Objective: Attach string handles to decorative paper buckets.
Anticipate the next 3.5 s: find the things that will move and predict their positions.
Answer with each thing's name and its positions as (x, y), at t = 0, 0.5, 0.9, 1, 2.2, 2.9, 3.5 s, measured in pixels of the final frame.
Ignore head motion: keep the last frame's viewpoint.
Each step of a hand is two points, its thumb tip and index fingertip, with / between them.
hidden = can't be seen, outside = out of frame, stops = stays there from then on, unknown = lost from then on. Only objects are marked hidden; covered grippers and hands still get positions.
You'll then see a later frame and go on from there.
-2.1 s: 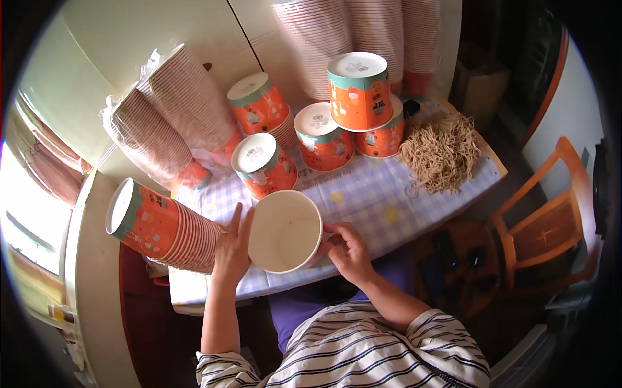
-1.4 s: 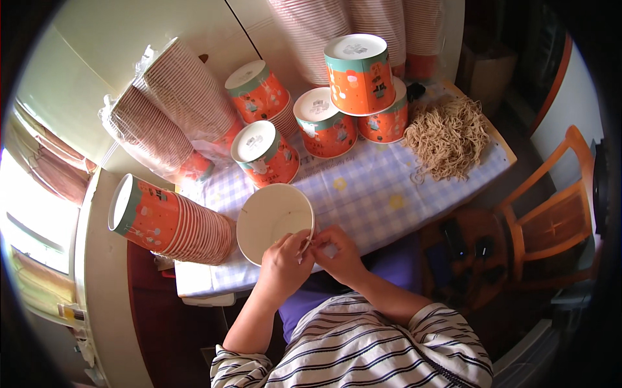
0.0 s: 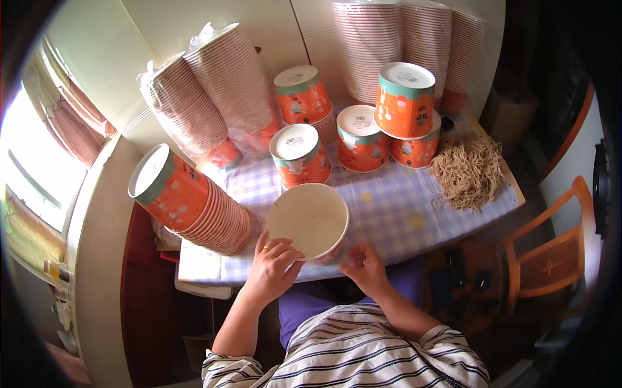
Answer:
orange paper bucket with string handle: (308, 223) (303, 205) (257, 126) (220, 117) (171, 180) stops
left hand: (300, 263)/(302, 254) (296, 249)/(294, 241) (258, 237)/(255, 229) (273, 232)/(272, 225) (305, 222)/(303, 222) (305, 223)/(303, 221) unknown
right hand: (339, 266)/(350, 250) (327, 250)/(334, 232) (314, 159)/(311, 150) (284, 139)/(280, 130) (165, 164)/(167, 165) (168, 161)/(171, 161) (171, 163)/(174, 163)

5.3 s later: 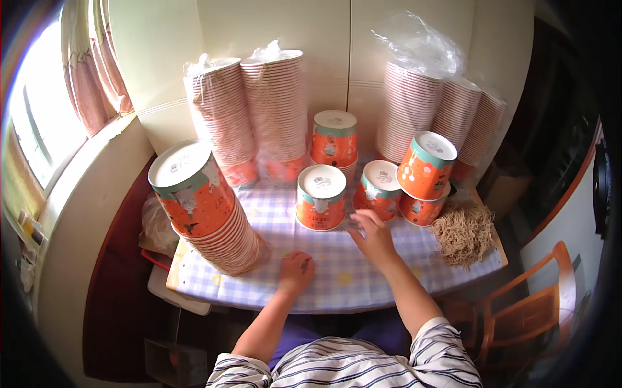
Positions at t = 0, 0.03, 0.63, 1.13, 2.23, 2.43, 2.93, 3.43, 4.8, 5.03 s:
orange paper bucket: (321, 197) (321, 197) (350, 219) (347, 244) (360, 242) stops
piece of twine: hidden hidden hidden hidden hidden hidden hidden hidden (424, 230) (438, 212)
left hand: (311, 261)/(309, 260) (310, 261)/(309, 260) (304, 258)/(302, 255) (318, 227)/(318, 220) (317, 222)/(320, 222) (317, 222)/(319, 223) (319, 222)/(320, 224) stops
right hand: (349, 235)/(353, 221) (344, 228)/(348, 212) (388, 214)/(385, 212) (377, 250)/(367, 249) (436, 257)/(440, 256) (431, 263)/(434, 262) (442, 232)/(442, 234) (437, 223)/(434, 226) (421, 230)/(420, 234) (442, 207)/(438, 205)

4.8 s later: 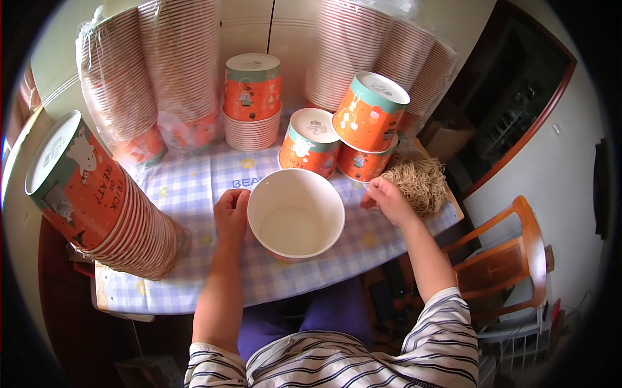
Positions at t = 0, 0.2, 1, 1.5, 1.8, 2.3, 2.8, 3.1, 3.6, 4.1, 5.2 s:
piece of twine: (372, 188) (389, 166) (440, 107) (415, 94) (389, 70) (310, 150) (294, 169) (300, 168) (292, 170) (302, 175) (296, 176)
right hand: (368, 188)/(368, 192) (393, 160)/(388, 158) (431, 33)/(419, 27) outside outside (309, 153)/(297, 143) (310, 171)/(303, 149) (313, 172)/(303, 153) (308, 175)/(299, 160) (306, 176)/(304, 167) (304, 178)/(306, 170)

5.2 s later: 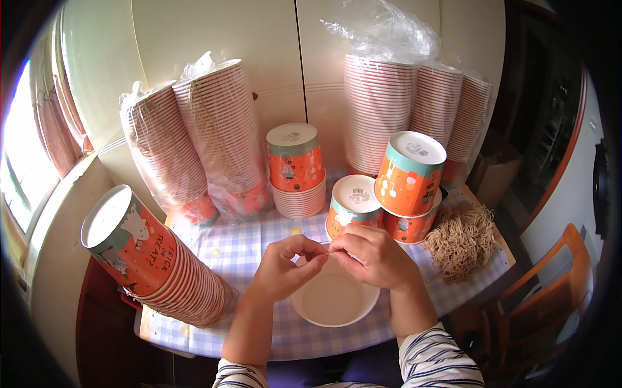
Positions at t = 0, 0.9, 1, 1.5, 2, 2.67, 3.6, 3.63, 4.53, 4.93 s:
orange paper bucket: (334, 290) (334, 290) (334, 290) (334, 290) (334, 290) (334, 290) (323, 289) (324, 288) (308, 254) (306, 252)
piece of twine: (330, 252) (327, 258) (328, 258) (326, 253) (315, 252) (312, 248) (355, 268) (355, 270) (293, 275) (298, 277)
left hand: (325, 259)/(323, 254) (321, 262)/(318, 257) (320, 263)/(318, 257) (292, 245)/(293, 241) (302, 249)/(309, 246) (307, 252)/(313, 247) (293, 256)/(296, 260) (293, 256)/(296, 260) (285, 288)/(288, 291) (296, 290)/(300, 292)
right hand: (337, 254)/(338, 248) (335, 258)/(335, 251) (335, 259)/(335, 253) (328, 258)/(329, 257) (323, 253)/(328, 254) (320, 250)/(325, 250) (320, 306)/(318, 299) (317, 322)/(314, 315) (303, 292)/(298, 289) (306, 303)/(303, 302)

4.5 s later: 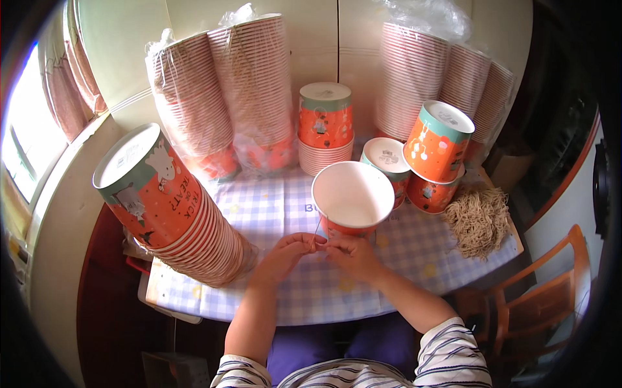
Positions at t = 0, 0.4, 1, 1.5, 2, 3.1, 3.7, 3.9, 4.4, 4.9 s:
orange paper bucket: (353, 199) (352, 197) (345, 197) (327, 193) stops
piece of twine: (320, 231) (325, 234) (331, 234) (329, 235) (329, 241) (326, 232) stops
left hand: (311, 245)/(314, 249) (322, 247)/(326, 249) (331, 253)/(335, 247) (322, 245)/(322, 235) (325, 246)/(326, 231) (324, 238)/(325, 241) (330, 240)/(333, 240) (330, 240)/(329, 238) (332, 244)/(329, 235) (330, 246)/(329, 237)
right hand: (328, 250)/(323, 247) (332, 262)/(327, 261) (339, 249)/(339, 242) (339, 249)/(341, 244) (335, 258)/(334, 252) (332, 236)/(327, 234) (337, 234)/(328, 233) stops

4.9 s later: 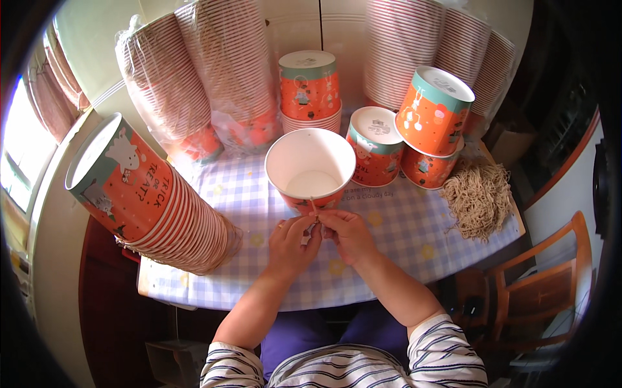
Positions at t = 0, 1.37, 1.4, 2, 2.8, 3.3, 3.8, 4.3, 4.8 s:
left hand: (316, 228)/(314, 218) (312, 221)/(312, 216) (312, 222)/(312, 216) (312, 226)/(311, 209) (311, 227)/(312, 213) (313, 231)/(311, 217) (309, 224)/(306, 217) (304, 220)/(302, 217) (304, 220)/(301, 217)
right hand: (323, 214)/(315, 214) (328, 207)/(324, 207) (328, 208)/(325, 208) (321, 223)/(323, 219) (325, 218)/(328, 215) (323, 221)/(324, 220) (323, 229)/(324, 223) (332, 216)/(332, 213) (320, 229)/(322, 218)

